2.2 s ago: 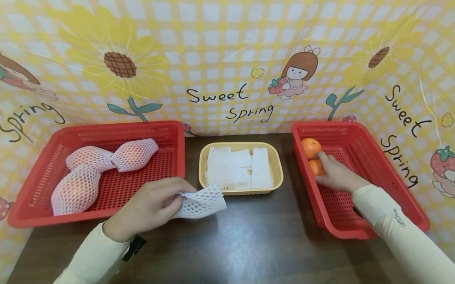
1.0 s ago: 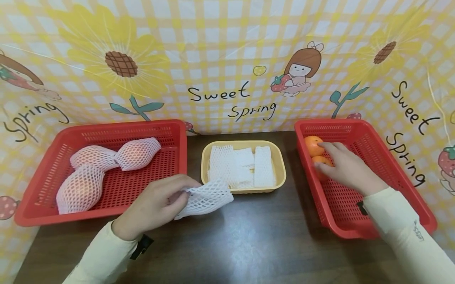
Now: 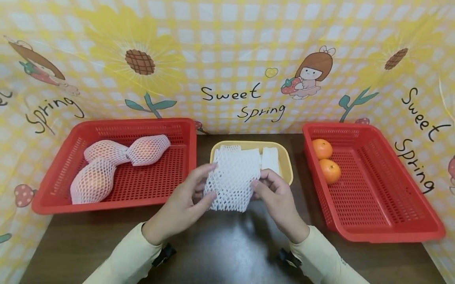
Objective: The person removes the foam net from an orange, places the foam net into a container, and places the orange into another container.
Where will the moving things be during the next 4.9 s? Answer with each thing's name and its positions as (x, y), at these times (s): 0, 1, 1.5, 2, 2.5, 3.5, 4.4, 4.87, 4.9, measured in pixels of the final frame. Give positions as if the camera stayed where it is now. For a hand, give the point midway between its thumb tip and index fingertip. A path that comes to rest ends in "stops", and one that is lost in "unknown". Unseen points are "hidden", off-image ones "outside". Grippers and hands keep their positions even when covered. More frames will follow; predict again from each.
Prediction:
white foam net: (233, 180) (267, 157) (263, 162) (264, 164) (262, 165) (263, 161) (267, 156) stops
orange: (146, 150) (146, 150) (146, 150) (151, 149) (150, 149) (171, 153) (208, 184) stops
white foam net: (149, 150) (149, 150) (149, 150) (157, 148) (154, 149) (177, 153) (211, 184) stops
left hand: (211, 182) (206, 188) (199, 186) (159, 147) (147, 147) (168, 154) (201, 182) (204, 185) (204, 185)
right hand: (242, 182) (270, 153) (265, 150) (250, 169) (249, 169) (246, 156) (224, 187) (223, 184) (223, 183)

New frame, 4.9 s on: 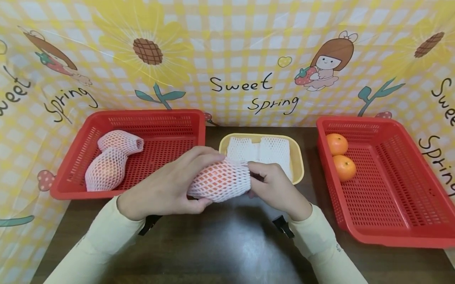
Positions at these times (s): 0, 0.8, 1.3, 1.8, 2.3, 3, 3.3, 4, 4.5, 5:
orange: (217, 180) (230, 181) (236, 179) (239, 178) (245, 178) (251, 179) (258, 177) (264, 173) (295, 160) (297, 176)
white foam net: (220, 181) (232, 186) (236, 185) (237, 184) (238, 183) (236, 182) (233, 180) (231, 176) (220, 163) (223, 166)
left hand: (209, 179) (216, 181) (213, 177) (205, 180) (199, 178) (196, 178) (195, 177) (193, 176) (187, 166) (191, 168)
right hand: (230, 178) (229, 182) (229, 179) (230, 178) (235, 181) (243, 179) (250, 177) (259, 171) (291, 156) (296, 165)

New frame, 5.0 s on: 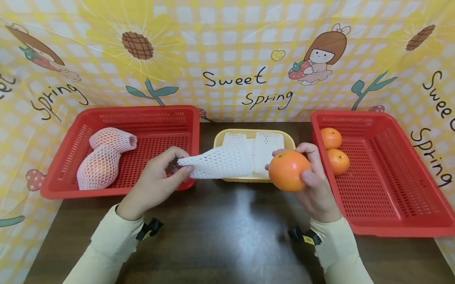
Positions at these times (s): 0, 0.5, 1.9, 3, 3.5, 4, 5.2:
orange: (289, 170) (303, 159) (353, 166) (343, 183) (345, 185) stops
white foam net: (217, 163) (217, 167) (212, 171) (212, 171) (214, 171) (217, 172) (239, 200)
left hand: (185, 165) (185, 167) (181, 172) (181, 171) (183, 171) (184, 172) (226, 193)
right hand: (289, 159) (304, 147) (336, 164) (323, 185) (328, 185) (322, 175) (236, 192)

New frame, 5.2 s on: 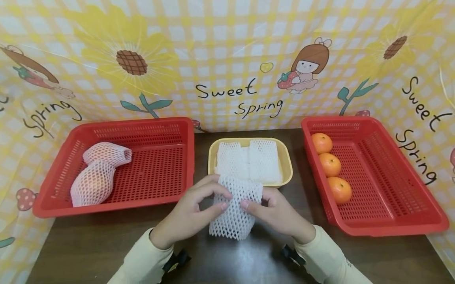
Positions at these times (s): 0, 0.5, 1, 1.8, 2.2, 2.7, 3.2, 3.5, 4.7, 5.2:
white foam net: (235, 207) (248, 174) (242, 159) (235, 161) (232, 162) (232, 163) (230, 167) (227, 166) (229, 155) (229, 155)
orange: (92, 185) (92, 185) (92, 185) (92, 185) (92, 185) (92, 185) (92, 185) (92, 185) hidden (123, 178)
white foam net: (92, 185) (92, 185) (92, 185) (92, 185) (92, 185) (92, 185) (92, 185) (92, 185) hidden (125, 178)
left hand: (222, 200) (224, 166) (220, 157) (216, 168) (216, 166) (215, 162) (216, 162) (208, 155) unknown
right hand: (232, 199) (246, 158) (234, 153) (226, 163) (226, 163) (225, 162) (226, 160) (228, 158) (237, 156) (228, 162)

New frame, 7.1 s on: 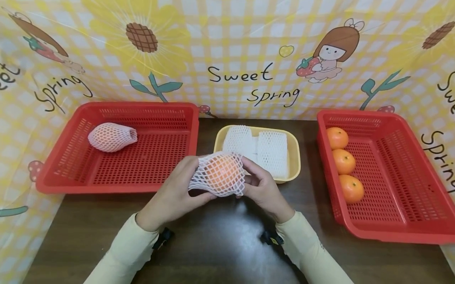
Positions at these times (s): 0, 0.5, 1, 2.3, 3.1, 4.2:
orange: (223, 172) (232, 173) (238, 175) (241, 181) (265, 162) (268, 179)
white foam net: (218, 174) (225, 176) (231, 176) (223, 188) (218, 173) (222, 179)
left hand: (204, 178) (202, 179) (206, 188) (211, 187) (198, 177) (209, 179)
right hand: (227, 169) (230, 169) (236, 173) (236, 175) (266, 153) (265, 170)

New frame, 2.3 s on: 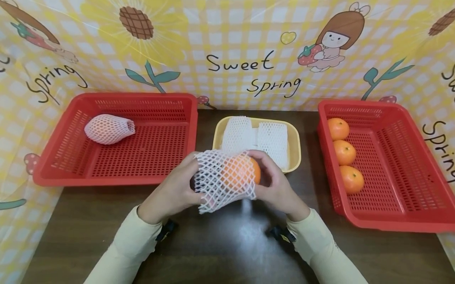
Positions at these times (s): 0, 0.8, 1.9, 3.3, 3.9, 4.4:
orange: (241, 174) (265, 155) (269, 171) (305, 172) (374, 127) (377, 122)
white foam net: (223, 181) (218, 166) (222, 171) (218, 167) (220, 170) (219, 172)
left hand: (211, 180) (198, 170) (209, 172) (204, 169) (204, 171) (201, 175)
right hand: (237, 168) (267, 145) (266, 162) (295, 163) (361, 121) (365, 111)

